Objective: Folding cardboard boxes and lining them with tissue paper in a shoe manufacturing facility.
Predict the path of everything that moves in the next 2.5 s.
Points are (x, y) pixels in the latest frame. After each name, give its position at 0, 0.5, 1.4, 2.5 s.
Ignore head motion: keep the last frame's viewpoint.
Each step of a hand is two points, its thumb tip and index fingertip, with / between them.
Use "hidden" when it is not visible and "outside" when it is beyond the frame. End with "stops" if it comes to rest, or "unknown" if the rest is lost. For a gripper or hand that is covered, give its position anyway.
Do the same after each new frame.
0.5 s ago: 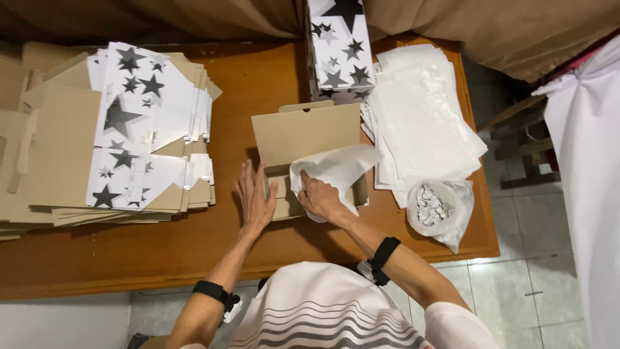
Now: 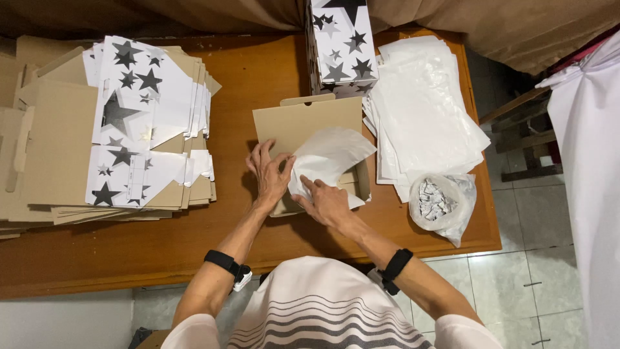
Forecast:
white tissue paper sheet: (327, 165) (309, 179) (311, 165) (311, 163)
left hand: (294, 161)/(290, 157) (273, 151)/(274, 148) (296, 176)/(292, 146) (288, 179)/(289, 148)
right hand: (300, 199)/(305, 174) (344, 152)/(373, 132) (318, 189)/(312, 177) (322, 206)/(307, 187)

